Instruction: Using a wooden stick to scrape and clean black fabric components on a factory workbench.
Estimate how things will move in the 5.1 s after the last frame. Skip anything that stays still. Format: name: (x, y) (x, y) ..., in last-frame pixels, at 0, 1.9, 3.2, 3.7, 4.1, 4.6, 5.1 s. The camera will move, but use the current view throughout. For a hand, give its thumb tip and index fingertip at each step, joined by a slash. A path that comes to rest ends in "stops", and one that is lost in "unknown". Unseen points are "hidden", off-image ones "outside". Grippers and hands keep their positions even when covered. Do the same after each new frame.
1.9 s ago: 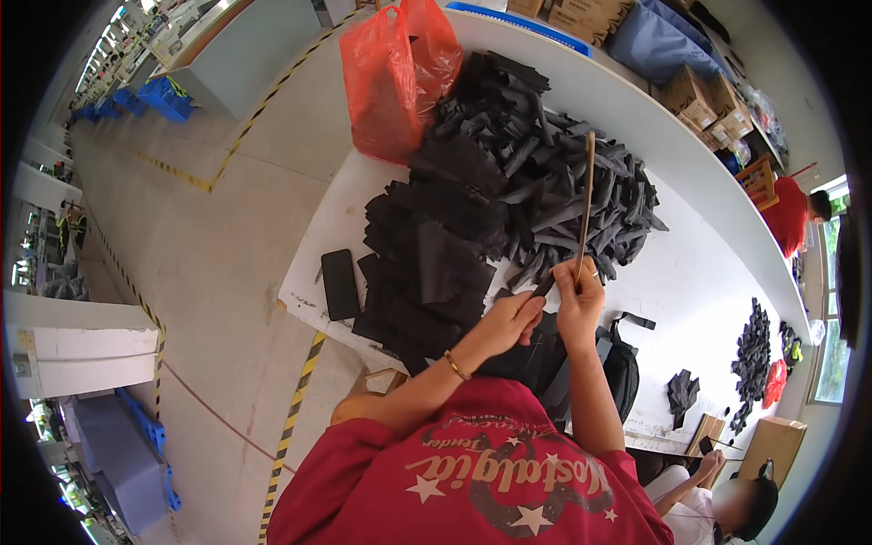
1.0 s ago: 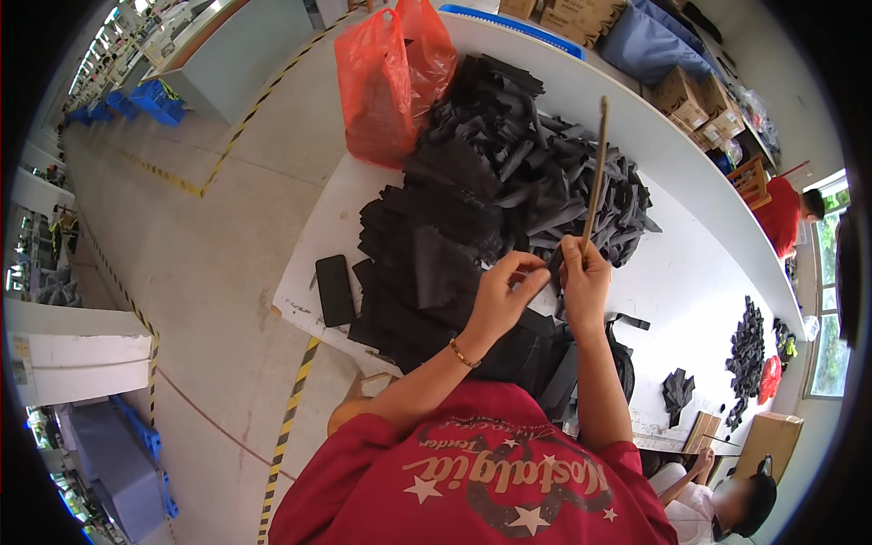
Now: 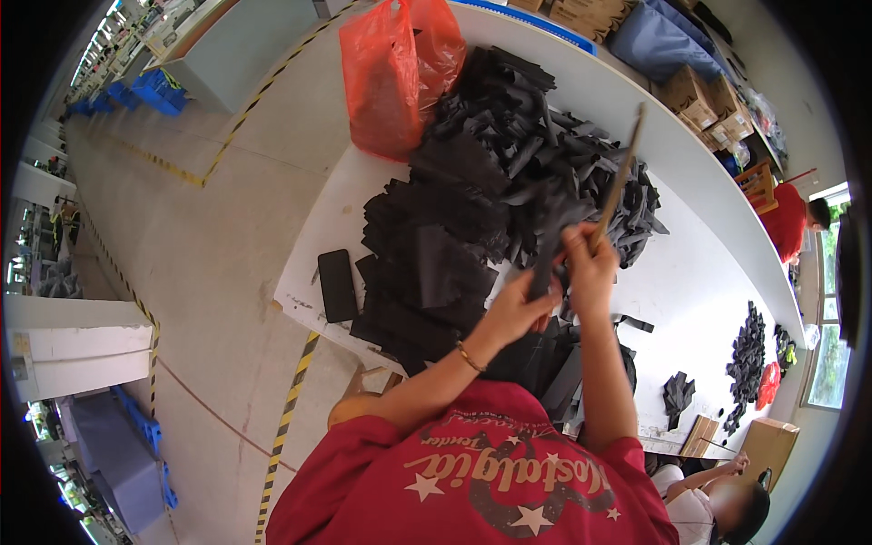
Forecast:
wooden stick: (620, 177) (463, 280) (622, 201) (587, 181) (576, 221) (692, 183) (574, 201)
black fabric piece: hidden (456, 275) (546, 288) (536, 277) (521, 279) (619, 221) hidden
black fabric piece: hidden hidden (436, 263) (436, 263) (436, 263) (441, 234) (431, 264)
left hand: (553, 289)/(551, 283) (454, 258)/(463, 256) (529, 319)/(530, 338) (515, 279)/(514, 273) (512, 263)/(521, 276) (475, 258)/(471, 268) (420, 239)/(405, 241)
right hand: (574, 228)/(575, 232) (488, 322)/(490, 314) (566, 245)/(560, 253) (559, 242)/(554, 250) (529, 275)/(531, 273) (639, 192)/(636, 183) (581, 254)/(572, 249)

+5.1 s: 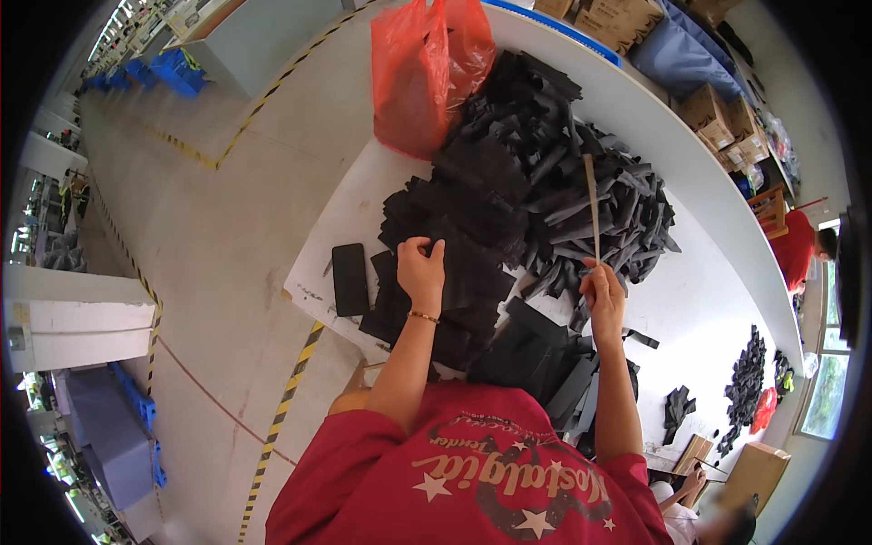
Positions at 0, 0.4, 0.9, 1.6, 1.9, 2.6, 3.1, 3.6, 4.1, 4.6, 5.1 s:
wooden stick: (594, 215) (537, 259) (493, 264) (485, 334) (574, 328) (659, 216) (610, 210) (544, 216) (546, 231) (592, 197) (534, 269)
black fabric piece: (450, 266) (457, 261) (492, 267) (459, 288) (495, 300) (574, 295) (543, 294) (549, 293) (524, 301) hidden hidden
left hand: (439, 240)/(424, 241) (461, 244)/(457, 239) (505, 271)/(488, 244) (444, 237)/(458, 242) (465, 244)/(480, 247) (549, 339)/(542, 350) (542, 272)/(542, 270) (541, 276)/(540, 273) (509, 269)/(514, 275) (455, 240)/(430, 241) (452, 267)/(443, 261)
right hand: (598, 268)/(589, 262) (591, 286)/(587, 274) (528, 312)/(525, 306) (520, 382)/(521, 378) (534, 353)/(544, 352) (610, 250)/(601, 255) (564, 267)/(561, 274) (560, 275)/(563, 273) (534, 296)/(538, 293) (614, 250)/(608, 249) (592, 293)/(586, 281)

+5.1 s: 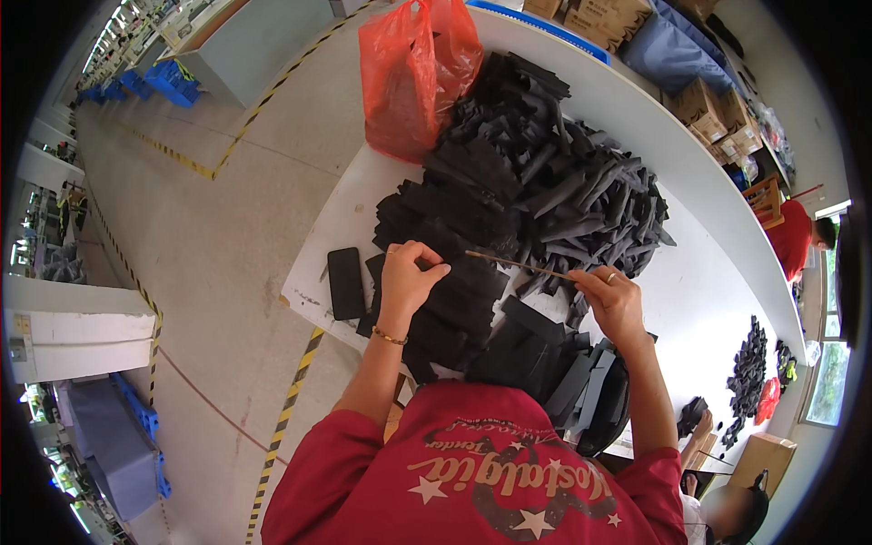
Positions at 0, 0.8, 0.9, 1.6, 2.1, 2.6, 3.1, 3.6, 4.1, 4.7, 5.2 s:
wooden stick: (525, 266) (462, 280) (467, 288) (498, 305) (553, 280) (449, 277) (432, 296) (492, 249) (710, 235) (589, 206) (572, 251)
black fabric piece: (439, 270) (459, 280) (463, 291) (457, 268) (459, 266) (487, 278) (486, 281) (519, 301) (604, 260) (535, 302) (595, 240)
left hand: (443, 267)/(434, 261) (458, 273)/(469, 267) (452, 266)/(462, 265) (439, 234)/(451, 240) (428, 216)/(436, 223) (456, 223)/(461, 235) (458, 226)/(463, 238) (531, 286)/(534, 274) (518, 345)/(509, 352) (538, 283)/(537, 275) (451, 229)/(461, 239)
right hand: (584, 287)/(578, 275) (499, 325)/(496, 307) (498, 330)/(496, 317) (518, 350)/(528, 343) (523, 329)/(525, 324) (500, 302)/(498, 290) (504, 302)/(497, 289) (517, 293)/(516, 284) (642, 249)/(637, 246) (557, 287)/(559, 283) (602, 241)/(611, 232)

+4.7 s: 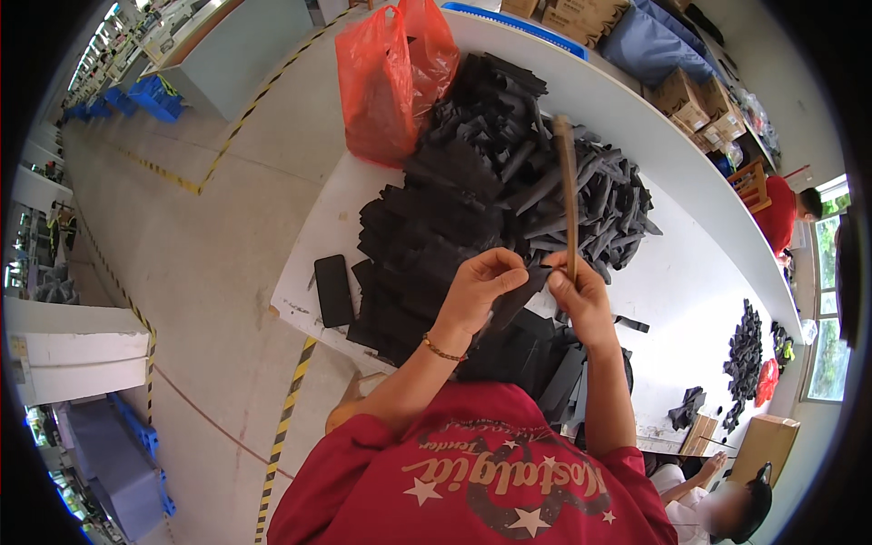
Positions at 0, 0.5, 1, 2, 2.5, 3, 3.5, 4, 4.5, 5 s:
wooden stick: (570, 199) (556, 245) (546, 277) (463, 282) (483, 330) (504, 341) (517, 349) (552, 324) (564, 314) (603, 277)
black fabric piece: (519, 296) (576, 232) hidden hidden hidden hidden hidden hidden hidden hidden
black fabric piece: hidden hidden (457, 264) (462, 282) (460, 290) (453, 288) (496, 293) (465, 268) (516, 325) (552, 329)
left hand: (523, 278)/(521, 271) (434, 229)/(445, 239) (476, 291)/(475, 289) (459, 275)/(465, 270) (449, 250)/(454, 258) (429, 240)/(444, 253) (481, 267)/(497, 279) (447, 235)/(456, 237) (518, 313)/(519, 314) (537, 337)/(536, 334)
right hand: (542, 280)/(544, 277) (585, 234)/(594, 224) (581, 314)/(580, 309) (488, 325)/(487, 315) (509, 369)/(509, 361) (529, 377)/(542, 381) (536, 382)/(544, 385) (544, 369)/(547, 377) (545, 342)/(551, 347) (570, 319)/(569, 321)

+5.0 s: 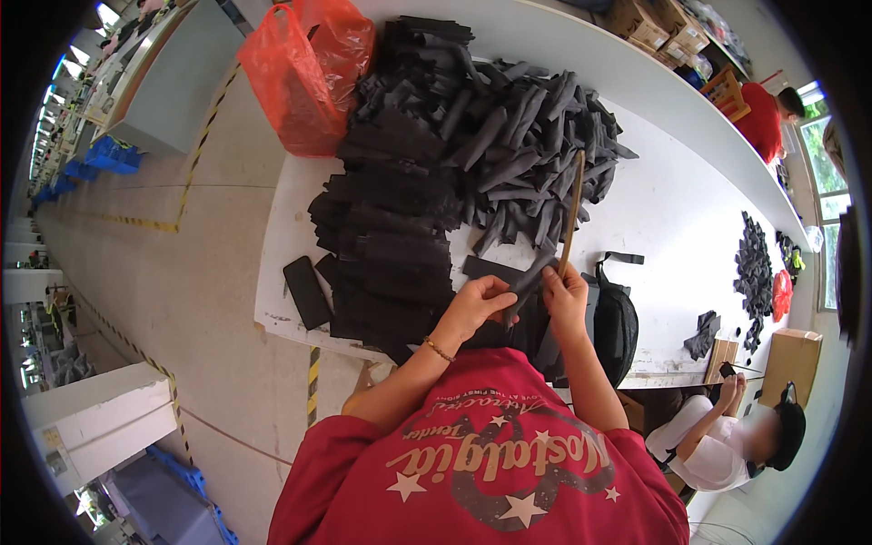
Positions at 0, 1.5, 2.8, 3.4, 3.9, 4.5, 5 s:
wooden stick: (574, 215) (543, 141) (442, 243) (451, 291) (485, 301) (507, 328) (514, 174)
black fabric piece: hidden (411, 239) (440, 240) (418, 260) (440, 257) (433, 281) (485, 246)
left hand: (513, 295)/(514, 291) (437, 263)/(439, 257) (467, 266)/(465, 258) (405, 227)/(412, 229) (411, 219)/(432, 223) (369, 218)/(387, 224) (467, 255)/(470, 256)
right hand: (547, 268)/(546, 270) (578, 197)/(572, 194) (493, 286)/(489, 272) (478, 316)/(477, 305) (514, 343)/(513, 331) (530, 369)/(537, 365) (495, 242)/(497, 250)

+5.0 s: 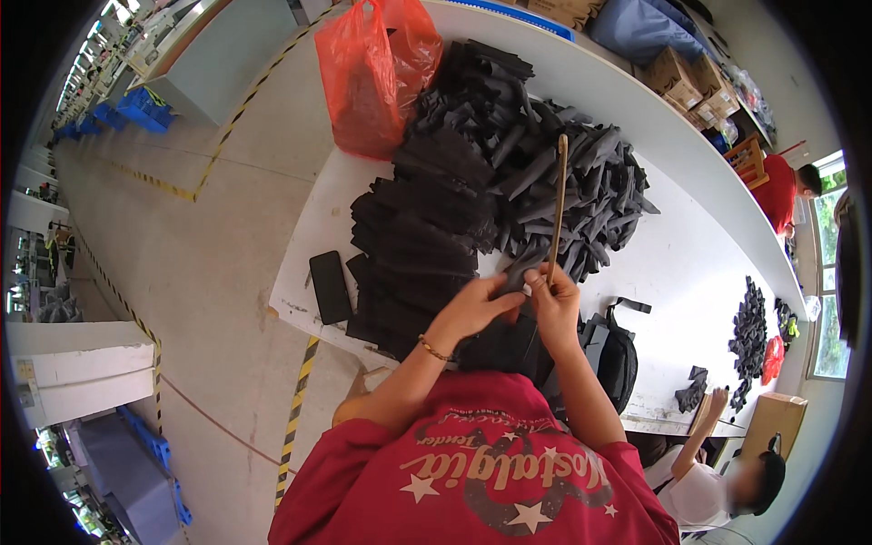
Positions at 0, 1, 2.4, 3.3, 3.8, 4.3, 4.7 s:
wooden stick: (559, 211) (646, 139) (534, 298) (463, 274) (500, 334) (483, 355) (571, 245)
black fabric piece: (522, 272) (587, 207) hidden hidden hidden hidden hidden
black fabric piece: hidden hidden (450, 268) (458, 276) (473, 292) (430, 297) (502, 292)
left hand: (505, 279)/(505, 280) (437, 243)/(439, 244) (463, 264)/(464, 261) (456, 259)/(466, 258) (458, 245)/(468, 259) (394, 224)/(409, 236) (446, 248)/(459, 256)
right hand: (532, 270)/(532, 278) (607, 213)/(604, 213) (583, 324)/(580, 316) (490, 319)/(489, 309) (521, 371)/(521, 369) (521, 390)/(526, 391) (511, 301)/(519, 301)

